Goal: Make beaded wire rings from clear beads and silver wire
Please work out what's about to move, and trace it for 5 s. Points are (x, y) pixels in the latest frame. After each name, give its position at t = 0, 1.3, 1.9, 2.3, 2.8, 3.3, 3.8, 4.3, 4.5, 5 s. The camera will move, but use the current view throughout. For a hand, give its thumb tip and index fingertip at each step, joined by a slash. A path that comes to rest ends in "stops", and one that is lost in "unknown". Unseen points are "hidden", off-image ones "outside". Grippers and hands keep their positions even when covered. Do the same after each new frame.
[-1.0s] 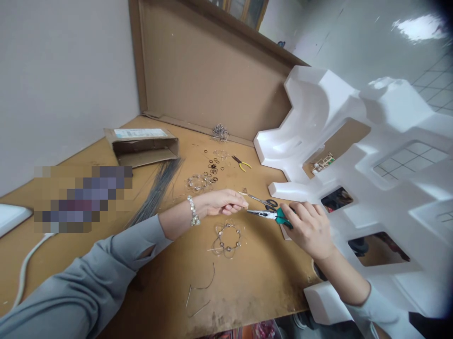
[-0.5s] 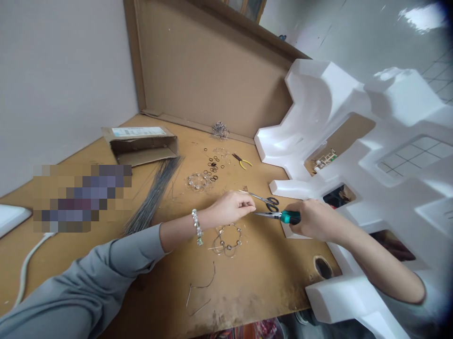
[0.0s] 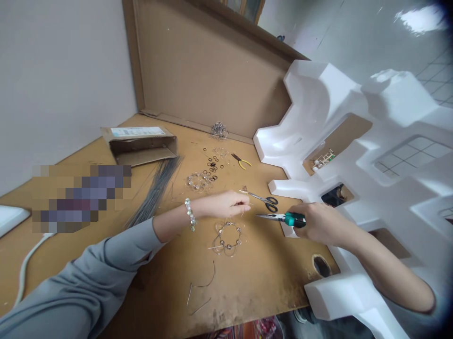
green-handled needle-nose pliers: (285, 218) (272, 217) (279, 221) (276, 225) (258, 225) (268, 242) stops
beaded silver wire ring: (229, 236) (229, 236) (229, 236) (229, 236) (229, 236) (229, 236) (229, 236) (229, 236) (229, 236) (232, 228)
short piece of silver wire: (251, 213) (244, 214) (252, 213) (242, 204) (245, 210) (245, 209) stops
left hand: (250, 209)/(237, 212) (252, 210)/(241, 212) (253, 206)/(242, 215) (246, 197)/(238, 203) (247, 209)/(234, 210) (242, 211)/(234, 215) (240, 212)/(235, 216) (240, 212)/(234, 214) (233, 219)/(230, 219) (233, 214)/(233, 216)
right hand: (301, 227)/(294, 223) (285, 219)/(278, 205) (289, 229)/(290, 230) (275, 233)/(279, 233) (258, 231)/(263, 224) (246, 209)/(243, 213) (246, 210)/(244, 215) (247, 209)/(245, 213) (248, 210)/(246, 215) (246, 216)/(246, 220)

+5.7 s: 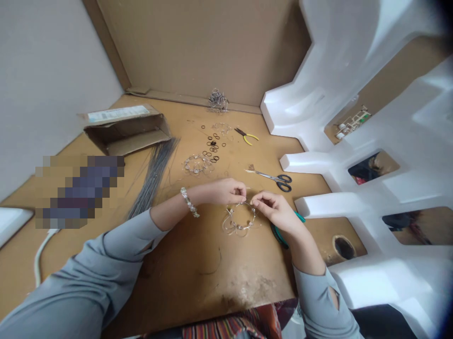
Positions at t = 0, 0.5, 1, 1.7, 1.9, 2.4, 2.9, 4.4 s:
left hand: (243, 200)/(242, 202) (252, 201)/(253, 200) (247, 198)/(247, 199) (242, 202)/(248, 203) (245, 198)/(251, 203) (247, 198)/(247, 203) (248, 194)/(247, 198) (244, 193)/(243, 199)
right hand: (254, 202)/(252, 205) (251, 201)/(249, 204) (251, 206)/(256, 205) (259, 207)/(253, 205) (256, 208)/(250, 198) (257, 204)/(250, 200) (256, 206)/(249, 196) (258, 204)/(252, 196)

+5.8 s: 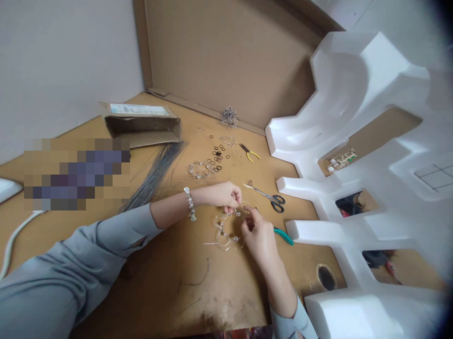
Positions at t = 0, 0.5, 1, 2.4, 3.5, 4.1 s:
green-handled needle-nose pliers: (280, 234) (280, 234) (280, 234) (268, 232) (287, 257) (285, 263)
beaded silver wire ring: (229, 228) (234, 222) (235, 223) (233, 236) (232, 243) (230, 248)
left hand: (237, 208)/(239, 206) (240, 204)/(243, 204) (249, 202)/(250, 203) (256, 216)/(256, 213) (254, 226)/(255, 222) (249, 229)/(254, 229)
right hand: (248, 222)/(243, 208) (248, 219)/(245, 211) (249, 214)/(244, 213) (276, 250)/(274, 233) (309, 287)/(286, 261) (304, 294)/(286, 277)

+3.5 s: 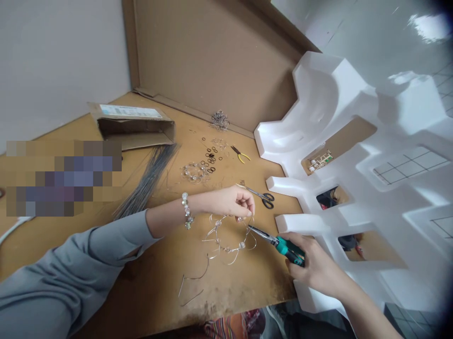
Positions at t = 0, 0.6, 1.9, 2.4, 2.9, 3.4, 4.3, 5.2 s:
green-handled needle-nose pliers: (278, 244) (276, 250) (273, 257) (274, 257) (275, 255) (298, 246) (271, 238) (259, 195)
beaded silver wire ring: (231, 234) (231, 238) (230, 246) (231, 245) (233, 245) (234, 237) (234, 234) (240, 214)
left hand: (250, 218)/(251, 215) (246, 221)/(250, 221) (242, 228)/(247, 227) (243, 226)/(247, 225) (246, 225)/(250, 224) (247, 222)/(251, 219) (250, 216)/(250, 215) (248, 202)/(242, 199)
right hand: (296, 266)/(277, 247) (292, 272)/(278, 260) (286, 276)/(277, 271) (288, 276)/(285, 276) (290, 276)/(283, 273) (312, 270)/(292, 238) (289, 255)/(281, 239) (250, 204)/(251, 199)

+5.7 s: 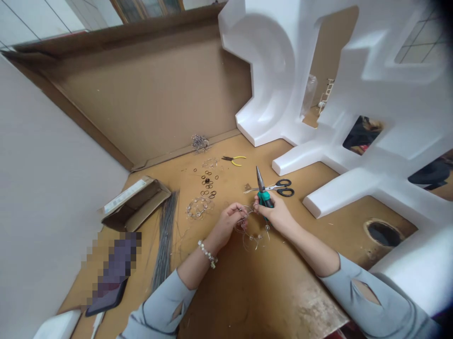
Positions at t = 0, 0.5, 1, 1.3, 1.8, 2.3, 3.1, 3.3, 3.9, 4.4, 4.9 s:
green-handled needle-nose pliers: (263, 193) (263, 195) (262, 194) (264, 202) (269, 219) stops
right hand: (254, 205)/(256, 200) (255, 205)/(257, 201) (255, 206)/(256, 202) (261, 212)/(262, 204) (281, 228)/(281, 222) (281, 227)/(282, 221) stops

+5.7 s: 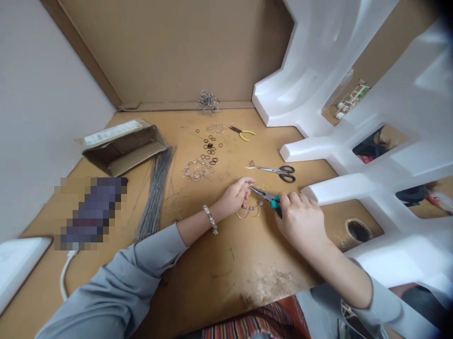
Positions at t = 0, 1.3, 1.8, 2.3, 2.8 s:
green-handled needle-nose pliers: (271, 200) (274, 197) (273, 195) (274, 194) (288, 199)
beaded silver wire ring: (250, 202) (254, 197) (252, 195) stops
left hand: (249, 184)/(255, 183) (250, 183)/(253, 191) (248, 182)/(250, 192) (249, 183)/(251, 191) (245, 179)/(244, 190)
right hand: (282, 208)/(284, 203) (282, 206)/(285, 199) (281, 204)/(284, 194) (284, 201)/(286, 199) (293, 210)/(291, 194)

